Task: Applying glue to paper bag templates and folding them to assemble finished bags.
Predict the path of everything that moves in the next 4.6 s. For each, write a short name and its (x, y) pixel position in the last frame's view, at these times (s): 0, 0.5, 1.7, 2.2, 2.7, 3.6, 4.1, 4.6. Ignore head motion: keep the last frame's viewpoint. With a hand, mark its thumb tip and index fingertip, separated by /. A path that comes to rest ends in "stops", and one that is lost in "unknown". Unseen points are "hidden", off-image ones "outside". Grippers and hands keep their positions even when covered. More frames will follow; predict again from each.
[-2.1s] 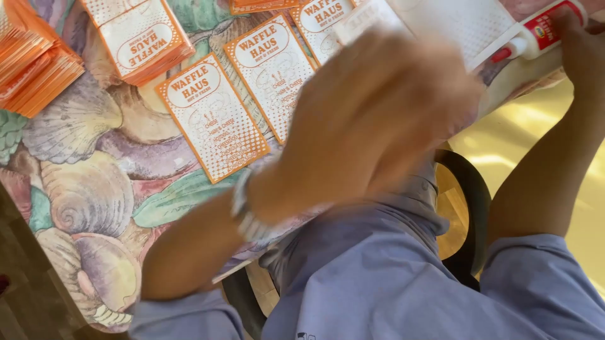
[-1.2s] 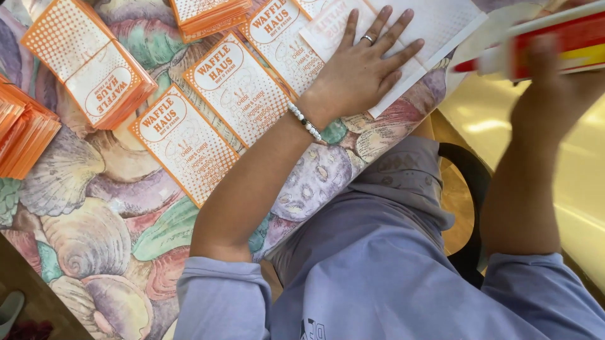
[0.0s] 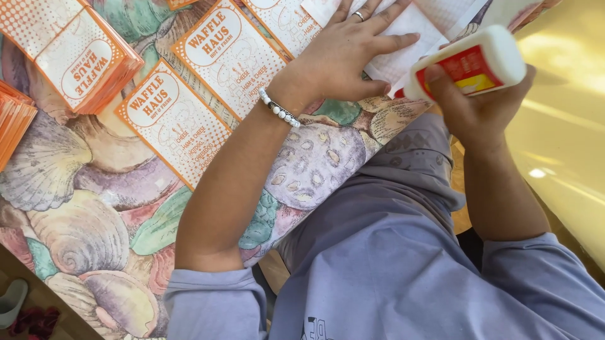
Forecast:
white glue bottle with red label and nozzle: (463, 69) (464, 69) (497, 46) (514, 33) (524, 31) (561, 46) (494, 76) (447, 100)
orange and white Waffle Haus paper bag template: (411, 24) (413, 27) (412, 33) (414, 30) (414, 32) (395, 48) (393, 48) (373, 53)
left hand: (387, 92)/(417, 38) (388, 91)/(416, 37) (388, 91)/(419, 40) (389, 92)/(419, 39) (390, 93)/(419, 38) (357, 75)/(393, 54) (378, 88)/(398, 44) (376, 92)/(384, 50)
right hand: (434, 70)/(496, 59) (435, 68)/(495, 58) (476, 25)/(499, 26) (499, 21)/(516, 33) (517, 20)/(528, 39) (580, 48)/(576, 61) (472, 66)/(521, 62) (422, 91)/(440, 82)

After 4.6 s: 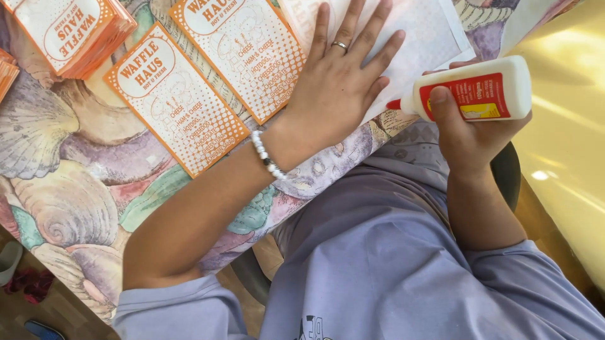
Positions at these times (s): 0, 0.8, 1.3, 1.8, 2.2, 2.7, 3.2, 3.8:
white glue bottle with red label and nozzle: (468, 93) (434, 114) (423, 123) (450, 111) (468, 106) (500, 78) (531, 57) (541, 51)
orange and white Waffle Haus paper bag template: (392, 33) (376, 43) (381, 50) (388, 53) stops
left hand: (391, 78)/(404, 31) (360, 113)/(383, 70) stops
right hand: (443, 81)/(463, 73) (414, 98)/(446, 89) (405, 110)/(454, 109) (427, 93)/(462, 85) (452, 84)/(487, 81) (494, 59)/(509, 61) (538, 38)/(541, 52) (555, 40)/(548, 59)

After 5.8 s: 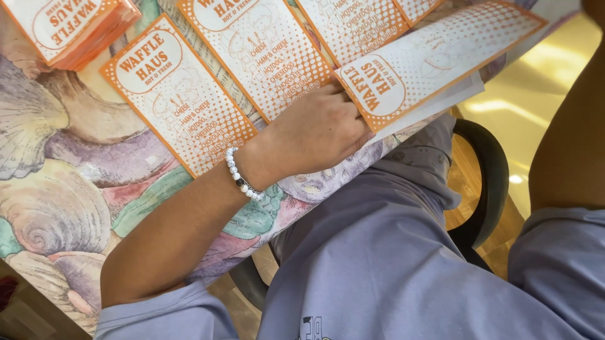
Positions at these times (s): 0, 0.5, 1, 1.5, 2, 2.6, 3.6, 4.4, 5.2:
orange and white Waffle Haus paper bag template: (435, 61) (421, 81) (417, 85) (428, 85) (434, 147) (434, 142) (446, 139) (449, 100) (447, 103)
left hand: (376, 132)/(369, 122) (383, 177)/(362, 152) (391, 138)/(395, 90) (401, 138)/(402, 102) (420, 133)/(417, 100) (405, 116)/(403, 108) (398, 113)/(394, 112) (376, 80)/(378, 68) (363, 73)/(360, 68)

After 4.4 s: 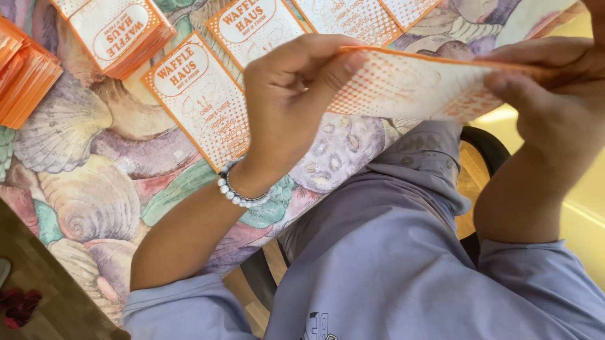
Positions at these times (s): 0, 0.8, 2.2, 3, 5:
left hand: (364, 66)/(365, 57) (354, 63)/(352, 60) (395, 167)/(388, 111) (393, 170)/(389, 111) (431, 11)/outside
right hand: (474, 88)/outside (517, 58)/(522, 51) (436, 77)/(412, 70) (454, 87)/(405, 78) outside/(502, 20)

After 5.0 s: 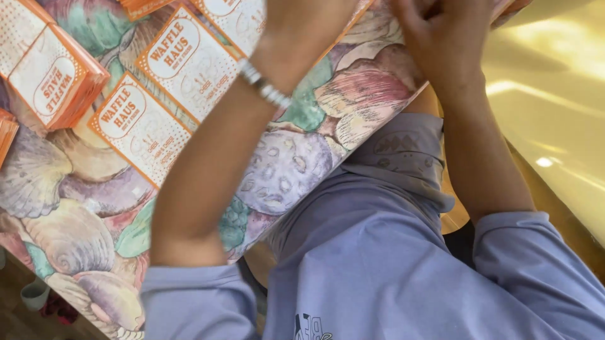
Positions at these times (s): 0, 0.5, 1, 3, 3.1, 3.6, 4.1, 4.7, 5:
white glue bottle with red label and nozzle: hidden hidden hidden outside outside (393, 75) (380, 92) (415, 76) (397, 95)
orange and white Waffle Haus paper bag template: (327, 19) (327, 19) (344, 23) (344, 24) (344, 30) (347, 33) (348, 39) (349, 43) (348, 48)
left hand: (345, 27)/(328, 9) (314, 76)/(301, 28) (272, 46)/(272, 19) (336, 63)/(356, 21) (336, 66)/(354, 24) (332, 85)/(354, 46) (323, 107)/(355, 65) stops
right hand: outside/(441, 15) outside (335, 32)/(355, 32) outside outside (355, 79)/(407, 59) (360, 92)/(414, 70) (395, 72)/(451, 64) (383, 89)/(446, 81)

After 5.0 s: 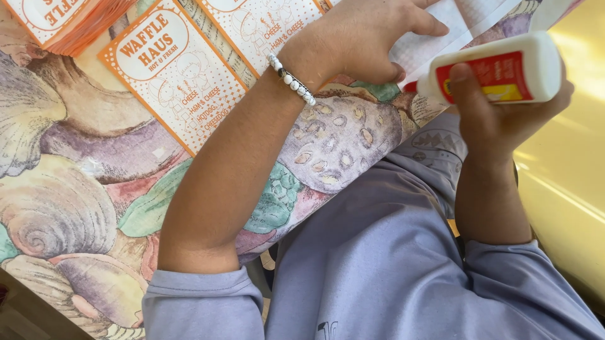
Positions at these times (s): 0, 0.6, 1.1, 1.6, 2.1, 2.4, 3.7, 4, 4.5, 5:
white glue bottle with red label and nozzle: (487, 74) (547, 33) (558, 28) (550, 43) (560, 30) (597, 44) (515, 101) (500, 103) (519, 96) (498, 111)
orange and white Waffle Haus paper bag template: (444, 14) (446, 16) (450, 15) (453, 17) (454, 20) (415, 22) (429, 29) (427, 34) (423, 34) (421, 33)
left hand: (398, 75)/(446, 32) (394, 73)/(444, 29) (395, 73)/(446, 28) (394, 74)/(446, 28) (402, 80)/(450, 30) (439, 40)/(451, 20) (406, 85)/(425, 49) (402, 102)/(419, 54) (397, 107)/(418, 52) (397, 109)/(416, 52)
right hand: (466, 66)/(557, 62) (538, 12)/(560, 20) (563, 5)/(560, 22) (551, 16)/(555, 32) (574, 23)/(575, 28) outside (496, 93)/(551, 97) (474, 95)/(542, 99) (497, 85)/(557, 99) (486, 96)/(538, 107)

